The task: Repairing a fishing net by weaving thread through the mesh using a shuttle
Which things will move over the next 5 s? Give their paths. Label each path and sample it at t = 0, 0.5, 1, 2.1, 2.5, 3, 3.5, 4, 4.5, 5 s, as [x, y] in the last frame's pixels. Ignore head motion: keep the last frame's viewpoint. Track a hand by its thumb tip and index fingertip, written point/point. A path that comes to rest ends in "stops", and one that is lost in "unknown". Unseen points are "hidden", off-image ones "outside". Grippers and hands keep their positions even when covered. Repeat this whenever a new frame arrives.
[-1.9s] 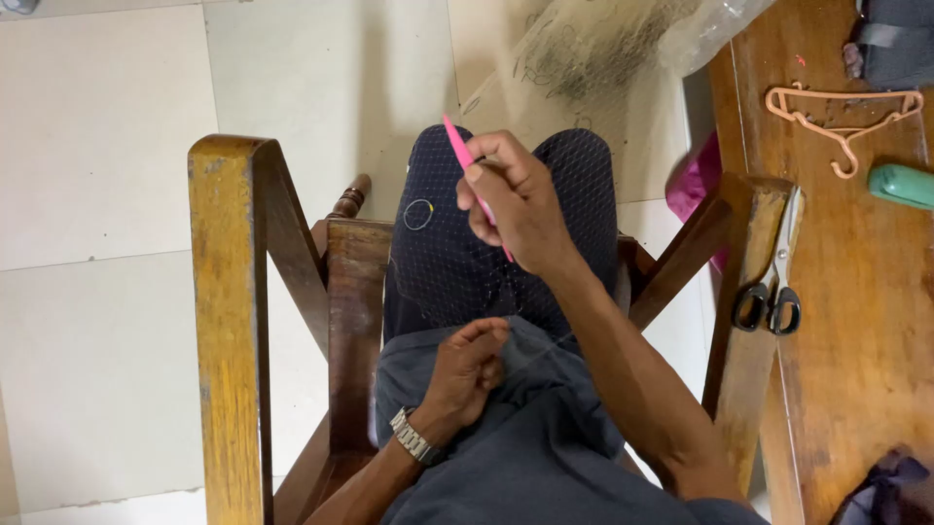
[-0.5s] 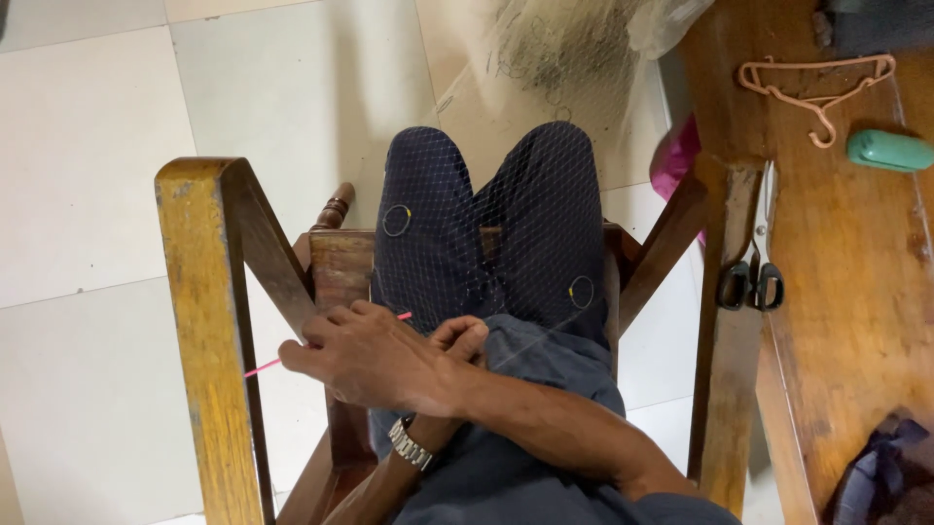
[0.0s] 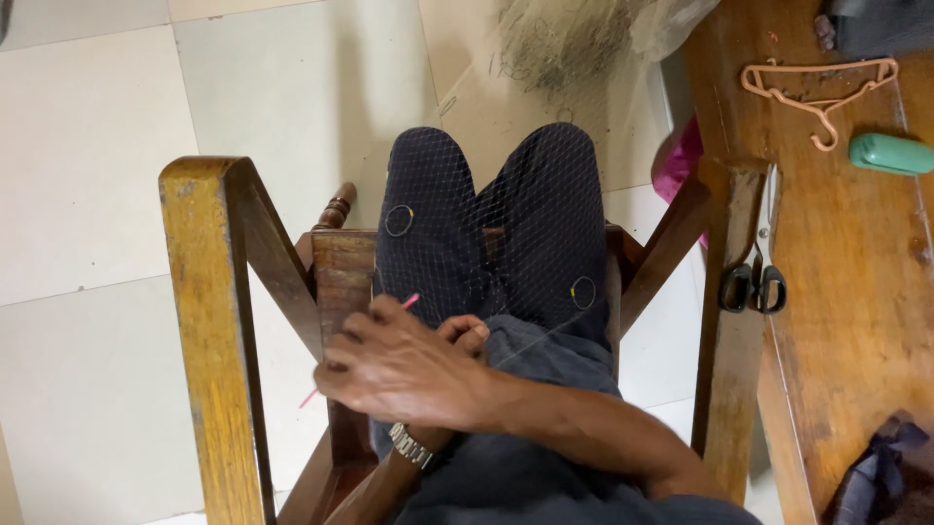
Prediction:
pink netting shuttle: [359, 351] [537, 321] [521, 330] [353, 488] [352, 516] [529, 170] [471, 189] [440, 210] [391, 206] [404, 219]
left hand: [459, 343]/[461, 341] [485, 329]/[482, 328] [490, 332]/[478, 342] [490, 335]/[490, 339] [489, 347]/[484, 346] [495, 340]/[487, 342] [484, 344]/[475, 338] [477, 347]/[471, 339] [484, 355]/[471, 331] [470, 343]/[472, 334]
right hand: [342, 385]/[331, 372] [530, 324]/[525, 316] [526, 334]/[516, 321] [373, 475]/[369, 493] [358, 517]/[363, 514] [530, 154]/[529, 165] [467, 182]/[465, 178] [433, 202]/[430, 200] [396, 213]/[382, 209] [408, 234]/[393, 224]

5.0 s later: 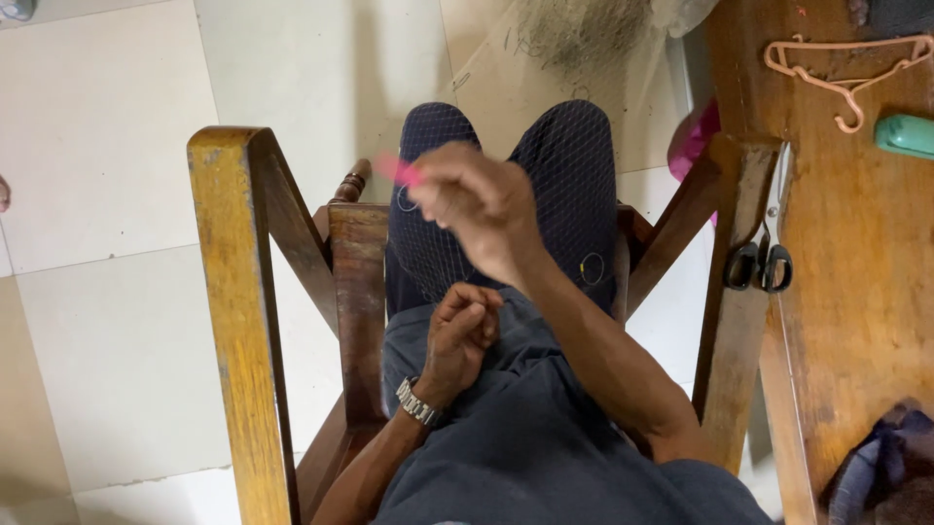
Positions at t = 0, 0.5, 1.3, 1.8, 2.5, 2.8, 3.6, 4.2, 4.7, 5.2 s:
pink netting shuttle: [420, 181] [363, 346] [410, 187] [555, 126] [481, 160] [498, 156] [521, 167] [550, 170] [560, 175] [541, 182]
left hand: [479, 308]/[481, 301] [430, 290]/[484, 304] [503, 310]/[490, 288] [499, 305]/[488, 298] [499, 307]/[494, 297] [500, 309]/[498, 303] [501, 308]/[499, 302] [509, 297]/[501, 275] [503, 297]/[502, 290] [494, 289]/[497, 305]
right hand: [424, 195]/[409, 185] [338, 366]/[332, 357] [410, 202]/[393, 191] [560, 108]/[559, 108] [474, 143]/[467, 131] [483, 134]/[486, 147] [510, 143]/[505, 143] [556, 148]/[556, 116] [572, 146]/[568, 115] [544, 155]/[534, 124]

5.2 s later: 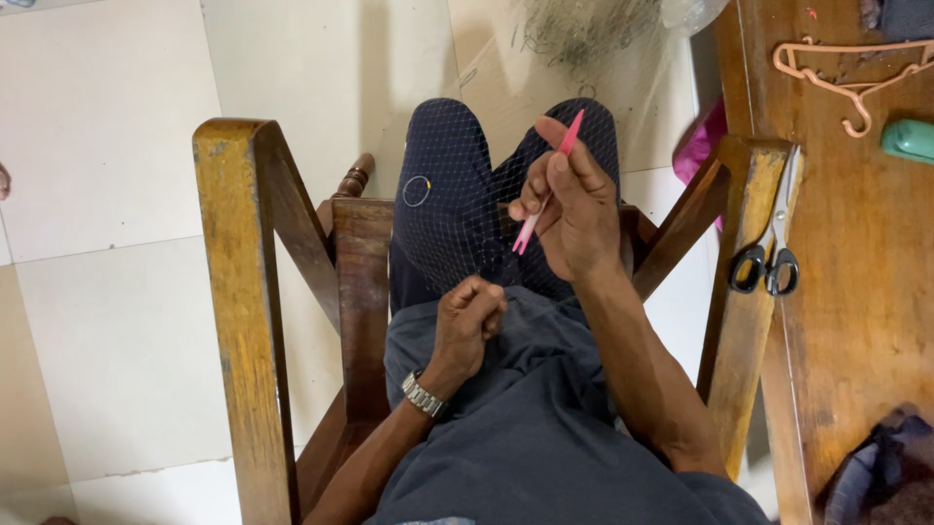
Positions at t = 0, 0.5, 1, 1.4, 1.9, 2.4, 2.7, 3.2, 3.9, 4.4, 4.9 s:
pink netting shuttle: [550, 182] [553, 197] [555, 197] [540, 213] [495, 238] [503, 238] [531, 224] [511, 240] [548, 255] [572, 274] [586, 226]
left hand: [500, 289]/[502, 304] [500, 293]/[499, 306] [500, 293]/[497, 307] [500, 287]/[496, 299] [493, 290]/[501, 282] [503, 293]/[505, 294] [503, 297]/[504, 290] [498, 286]/[499, 282] [491, 295]/[495, 288] [482, 293]/[486, 286] [490, 296]/[488, 279]
right hand: [554, 155]/[545, 124] [546, 180]/[532, 141] [552, 174]/[536, 137] [530, 197]/[511, 169] [486, 220]/[463, 205] [501, 225]/[486, 223] [534, 203]/[516, 200] [511, 230]/[494, 221] [553, 235]/[533, 225] [570, 271]/[545, 261] [572, 229]/[562, 226]

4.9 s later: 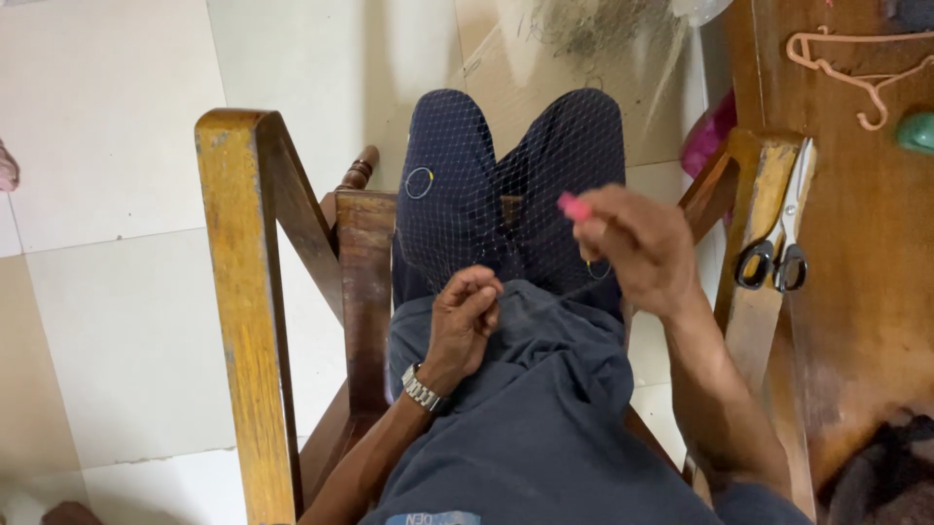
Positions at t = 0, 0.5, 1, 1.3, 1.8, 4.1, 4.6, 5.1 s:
pink netting shuttle: [590, 219] [472, 242] [475, 177] [453, 181] [373, 325] [488, 341] [549, 317] [546, 326]
left hand: [492, 289]/[490, 272] [491, 308]/[483, 270] [500, 303]/[492, 265] [492, 300]/[492, 291] [466, 282]/[491, 287] [504, 289]/[512, 293] stops
right hand: [575, 222]/[565, 218] [466, 247]/[436, 236] [474, 180]/[458, 175] [452, 183]/[434, 175] [377, 328]/[339, 313] [476, 344]/[459, 336] [535, 317]/[528, 311] [543, 327]/[534, 323]

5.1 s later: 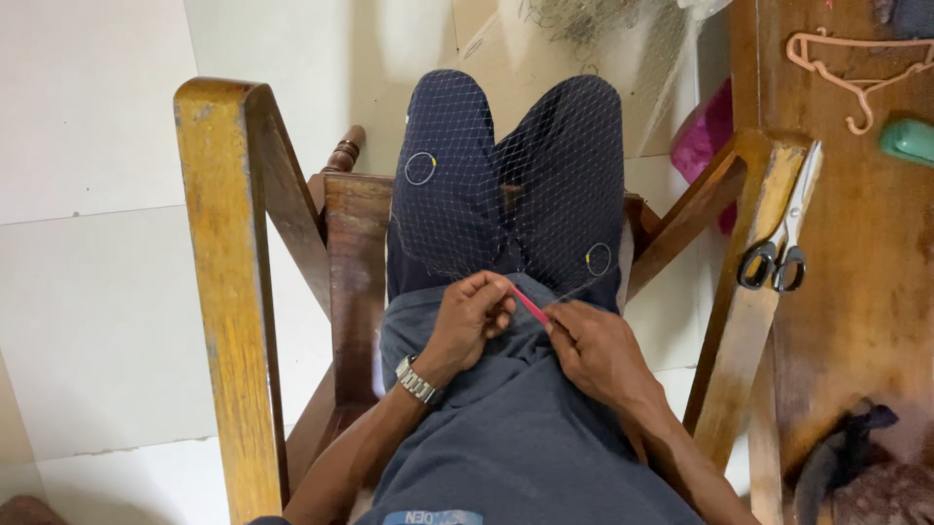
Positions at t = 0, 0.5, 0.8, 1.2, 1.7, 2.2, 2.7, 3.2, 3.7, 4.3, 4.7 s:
pink netting shuttle: [552, 324] [558, 313] [561, 305] [541, 302] [520, 284] [387, 349] [590, 110] [558, 175] [681, 277] [674, 244] [882, 158]
right hand: [549, 325]/[540, 320] [557, 317]/[545, 308] [561, 308]/[545, 302] [532, 298]/[526, 285] [492, 274]/[493, 267] [398, 335]/[400, 350] [609, 73]/[602, 81] [538, 170]/[526, 165] [671, 275]/[681, 297] [657, 245]/[680, 256] outside/[881, 133]

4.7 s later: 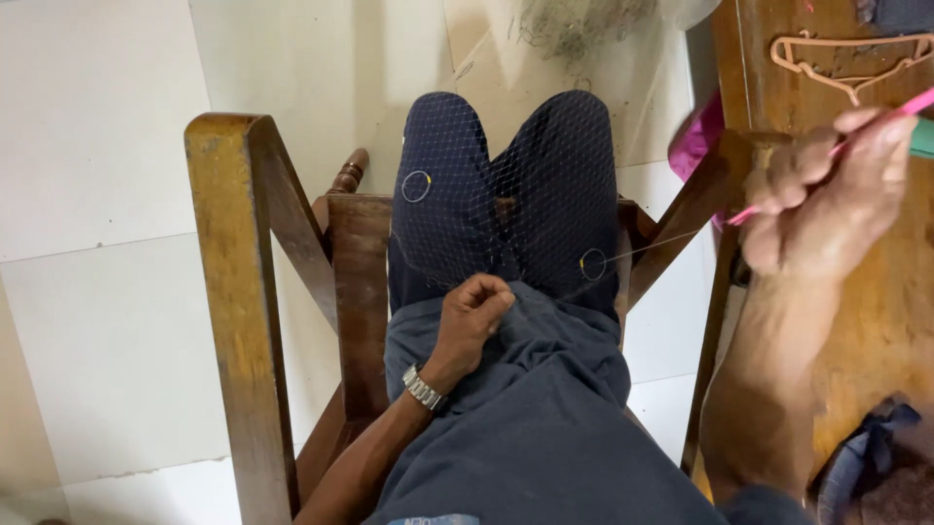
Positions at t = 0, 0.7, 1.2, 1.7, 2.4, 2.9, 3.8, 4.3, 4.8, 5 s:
pink netting shuttle: [838, 150] [555, 240] [527, 247] [489, 273] [285, 454] [274, 452] [276, 479] [278, 497] [283, 486] [315, 476]
left hand: [509, 294]/[508, 298] [485, 298]/[485, 289] [484, 301]/[485, 287] [489, 304]/[489, 296] [499, 302]/[482, 297] [493, 301]/[490, 287] [500, 316]/[500, 303] [508, 307]/[511, 302] [508, 298]/[507, 302] [498, 294]/[496, 300]
right hand: [889, 129]/[834, 128] [558, 239]/[554, 247] [527, 244]/[530, 254] [486, 279]/[471, 271] [281, 459]/[266, 453] [271, 448]/[264, 447] [256, 519]/[245, 504] [274, 519]/[257, 489] [282, 481]/[267, 480] [326, 468]/[310, 467]

